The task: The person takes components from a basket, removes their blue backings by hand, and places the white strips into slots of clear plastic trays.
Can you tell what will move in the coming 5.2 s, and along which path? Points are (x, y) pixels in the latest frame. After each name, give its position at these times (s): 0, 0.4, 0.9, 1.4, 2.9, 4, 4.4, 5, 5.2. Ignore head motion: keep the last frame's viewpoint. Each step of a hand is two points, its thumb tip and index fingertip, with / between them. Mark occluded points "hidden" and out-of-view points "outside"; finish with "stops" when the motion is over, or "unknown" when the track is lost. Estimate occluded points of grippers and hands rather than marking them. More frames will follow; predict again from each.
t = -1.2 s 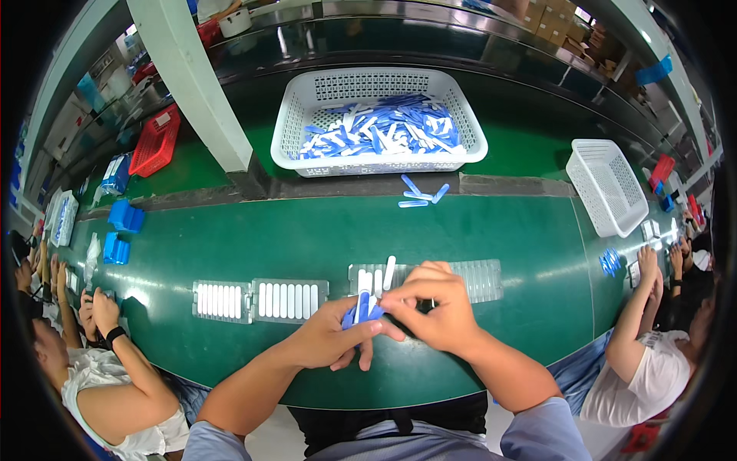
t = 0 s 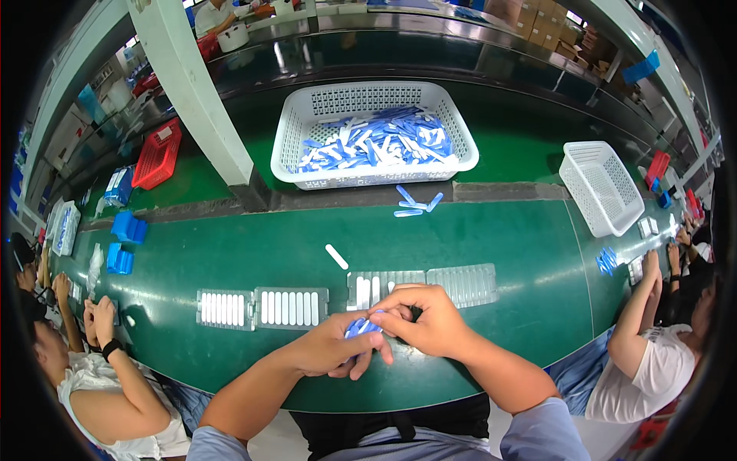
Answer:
bunch of blue and white strips: (362, 328) (355, 324) (349, 318) (345, 317) (364, 339) (371, 296) (353, 290) (316, 260) (353, 272)
blue-backed white strip: (336, 256) (336, 256) (336, 256) (336, 256) (336, 256) (336, 256) (336, 256) (332, 258) (377, 276)
blue-backed white strip: hidden (371, 316) (388, 296) (421, 263) (425, 255) (400, 291) stops
blue-backed white strip: hidden hidden hidden (376, 308) (390, 294) (384, 289) (384, 295) stops
left hand: (385, 341)/(395, 330) (376, 323)/(386, 327) (369, 314)/(383, 317) (366, 315)/(379, 316) (383, 333)/(390, 318) (376, 299)/(370, 294) (364, 284)/(354, 284) (323, 261)/(325, 257) (352, 284)/(358, 276)
right hand: (377, 320)/(373, 313) (385, 309)/(384, 303) (403, 282)/(400, 285) (443, 252)/(437, 254) (437, 249)/(436, 262) (413, 285)/(405, 268) (412, 304)/(407, 301) (406, 293)/(404, 285) (396, 293)/(393, 284)

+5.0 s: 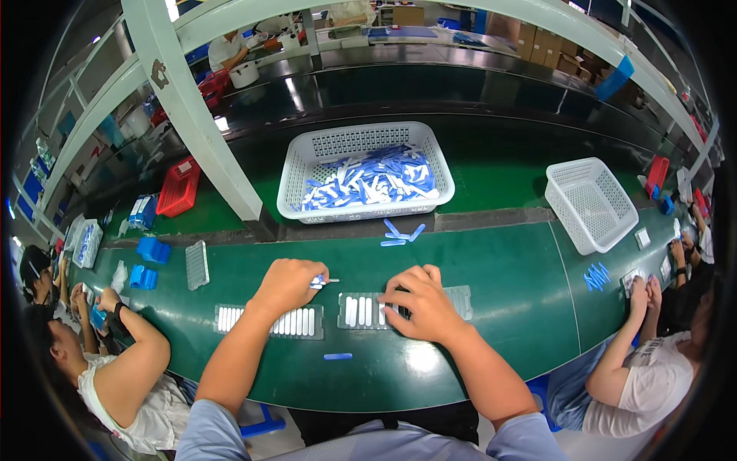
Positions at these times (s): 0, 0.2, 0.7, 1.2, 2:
bunch of blue and white strips: (317, 281) (344, 291) (335, 335) (339, 340) (342, 359)
blue-backed white strip: (329, 280) (362, 295) (376, 288) (383, 296) (376, 311)
left hand: (323, 283)/(324, 279) (343, 301)/(348, 294) (346, 330)/(351, 318) (341, 340)/(355, 319) (345, 358)/(341, 351)
right hand: (390, 310)/(388, 303) (379, 309)/(377, 302) (391, 293)/(385, 298) (392, 298)/(394, 292) (384, 297)/(383, 287)

